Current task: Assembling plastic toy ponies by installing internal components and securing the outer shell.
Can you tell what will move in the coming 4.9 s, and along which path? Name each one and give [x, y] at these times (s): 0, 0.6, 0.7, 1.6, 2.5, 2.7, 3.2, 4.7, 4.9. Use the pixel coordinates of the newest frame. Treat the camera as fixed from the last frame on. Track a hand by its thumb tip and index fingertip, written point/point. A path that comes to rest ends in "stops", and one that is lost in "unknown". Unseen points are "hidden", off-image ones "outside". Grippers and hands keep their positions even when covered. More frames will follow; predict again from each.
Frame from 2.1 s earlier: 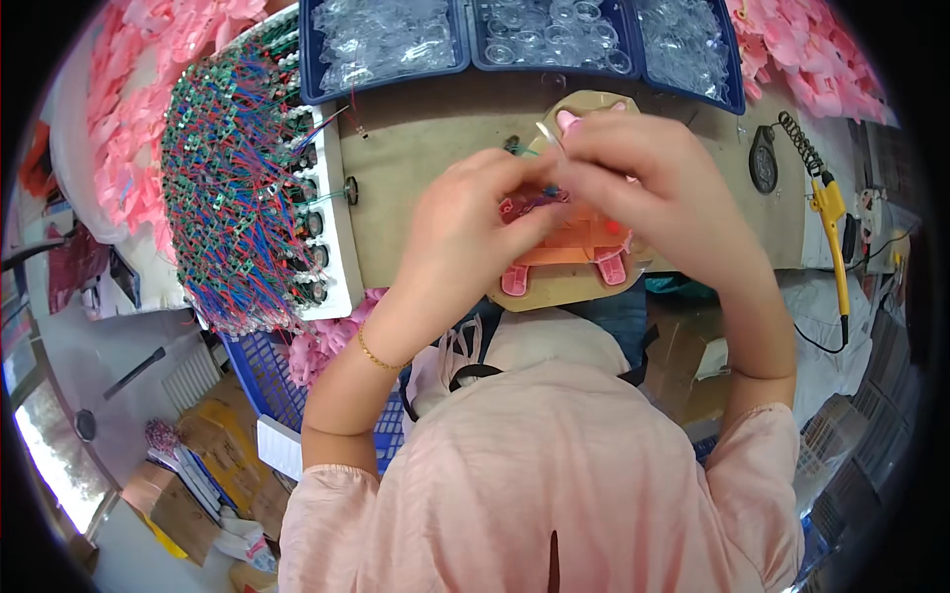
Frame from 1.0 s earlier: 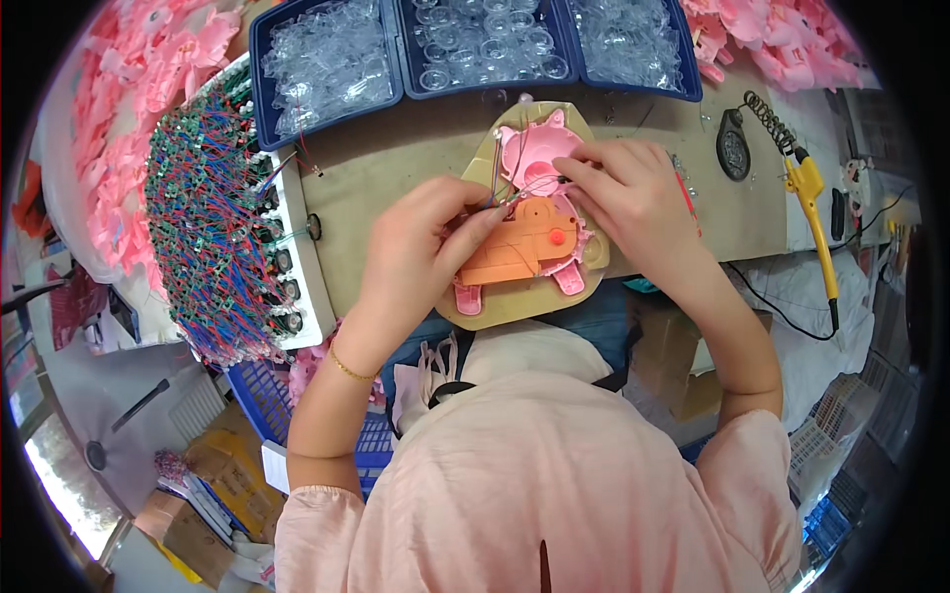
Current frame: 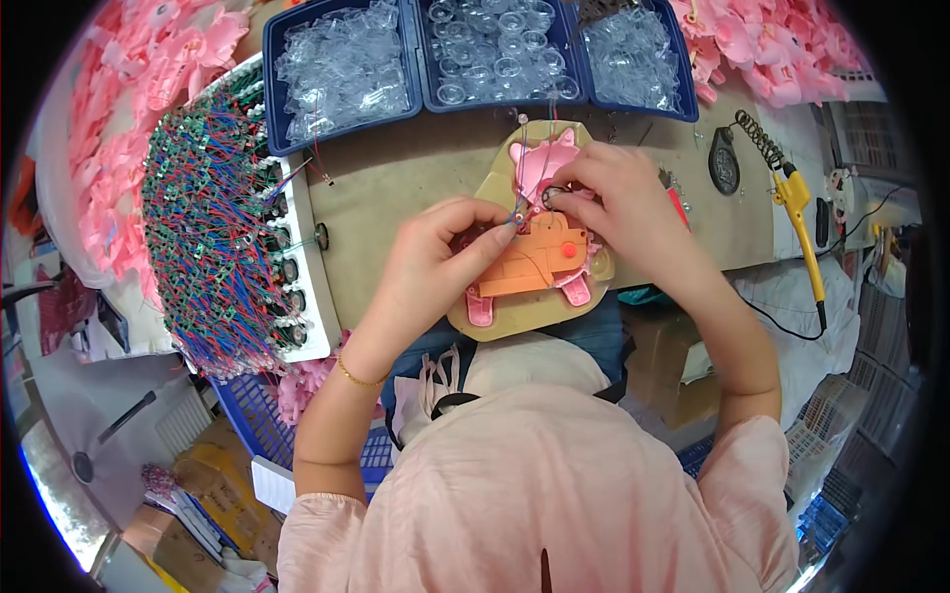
wire harness with speaker and LEDs: [522, 213] [524, 212] [523, 210] [513, 207] [532, 251] [530, 257] [558, 248] [525, 250] [523, 255]
left hand: [505, 234]/[501, 228] [515, 232]/[512, 225] [514, 233]/[511, 226] [504, 222]/[504, 221] [508, 303]/[524, 266] [511, 300]/[513, 260] [570, 293]/[574, 268] [526, 315]/[534, 283] [527, 321]/[535, 292]
right hand: [562, 200]/[567, 186] [556, 196]/[561, 185] [557, 200]/[562, 189] [579, 219]/[552, 183] [574, 305]/[573, 263] [588, 318]/[581, 300] [633, 271]/[627, 255] [592, 252]/[594, 238] [592, 267]/[595, 253]

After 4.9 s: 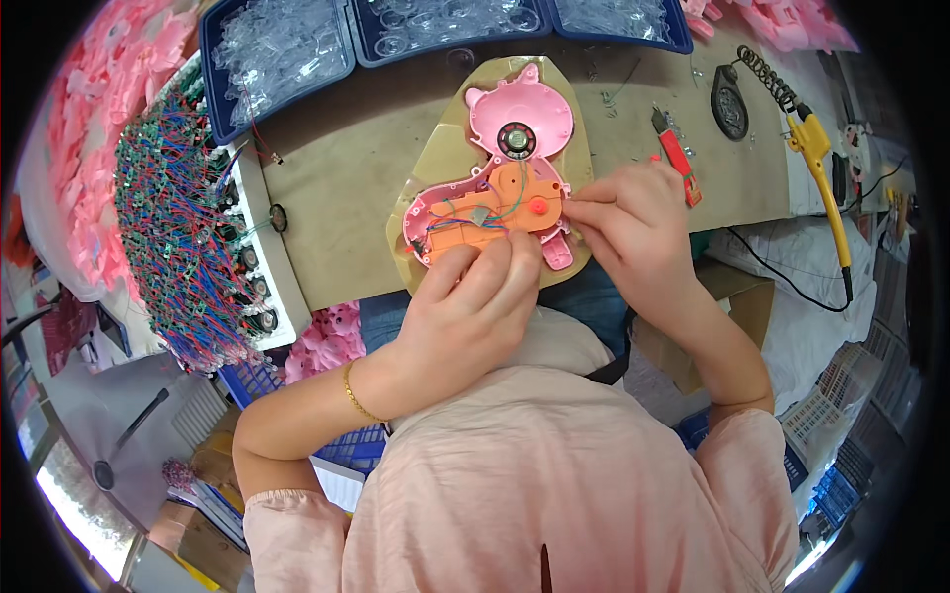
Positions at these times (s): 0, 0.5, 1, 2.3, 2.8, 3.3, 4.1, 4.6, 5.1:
pink pony outer shell half: hidden hidden hidden [212, 219] [250, 212] [390, 182] [453, 195] [453, 199] [472, 172]
left hand: [505, 289]/[511, 256] [509, 299]/[517, 257] [435, 261]/[459, 200] [173, 267]/[242, 184] [251, 266]/[283, 208] [376, 209]/[389, 177] [474, 257]/[451, 219] [474, 259]/[451, 220] [428, 258]/[428, 191]
right hand: [578, 225]/[579, 208] [579, 214]/[587, 196] [420, 15]/outside [584, 239]/[589, 203] [602, 278]/[580, 237] [539, 282]/[529, 262] [499, 247]/[499, 225] [494, 250]/[502, 236] [666, 144]/[644, 120]

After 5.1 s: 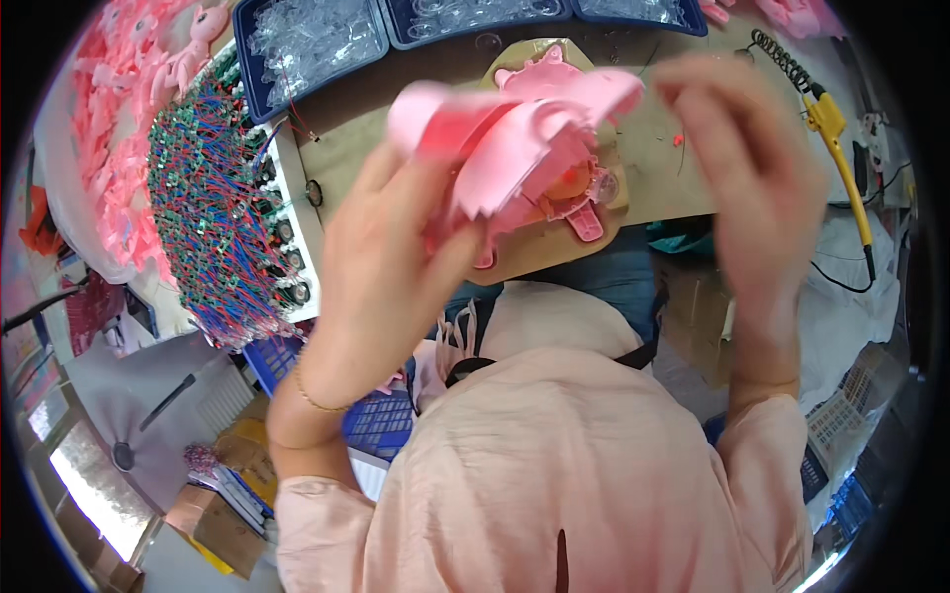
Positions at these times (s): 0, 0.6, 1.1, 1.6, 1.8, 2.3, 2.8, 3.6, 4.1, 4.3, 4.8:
pink pony outer shell half: [505, 141] [609, 213] [582, 166] [581, 135] [577, 131] [522, 170] [533, 162] [551, 139] [553, 145] [552, 145] [560, 150]
left hand: [461, 223]/[462, 158] [510, 197]/[515, 158] [455, 234]/[423, 196] [507, 234]/[516, 201] [525, 254]/[552, 209] [535, 257]/[557, 209] [471, 268]/[467, 234] [541, 233]/[541, 108] [520, 231]/[548, 140] [535, 232]/[554, 142] [540, 222]/[552, 153]
right hand: [686, 107]/[664, 87] [571, 192]/[519, 134] [600, 207]/[554, 137] [576, 161]/[545, 129] [572, 158]/[547, 134] [551, 205]/[491, 121] [589, 205]/[501, 143] [615, 200]/[610, 145] [588, 259]/[583, 280] [527, 54]/[528, 43] [521, 55]/[528, 59]

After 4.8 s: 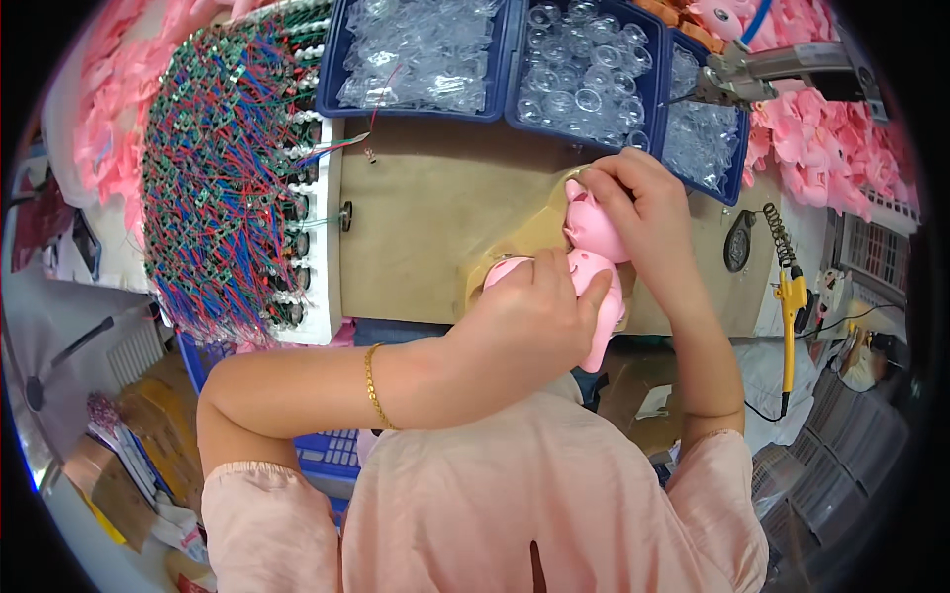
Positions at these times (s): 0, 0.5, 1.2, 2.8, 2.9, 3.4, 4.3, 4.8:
pneumatic screwdriver with blue feed tube: [772, 70] [772, 70] [842, 157] [819, 313] [812, 318] [821, 469] [790, 511] [766, 451]
left hand: [552, 322]/[582, 271] [571, 330]/[596, 278] [594, 304]/[602, 224] [570, 276]/[578, 238] [572, 276]/[583, 234] [575, 257]/[603, 220] [569, 264]/[600, 224] [571, 268]/[596, 227]
right hand: [593, 176]/[593, 177] [641, 167]/[630, 195] unknown

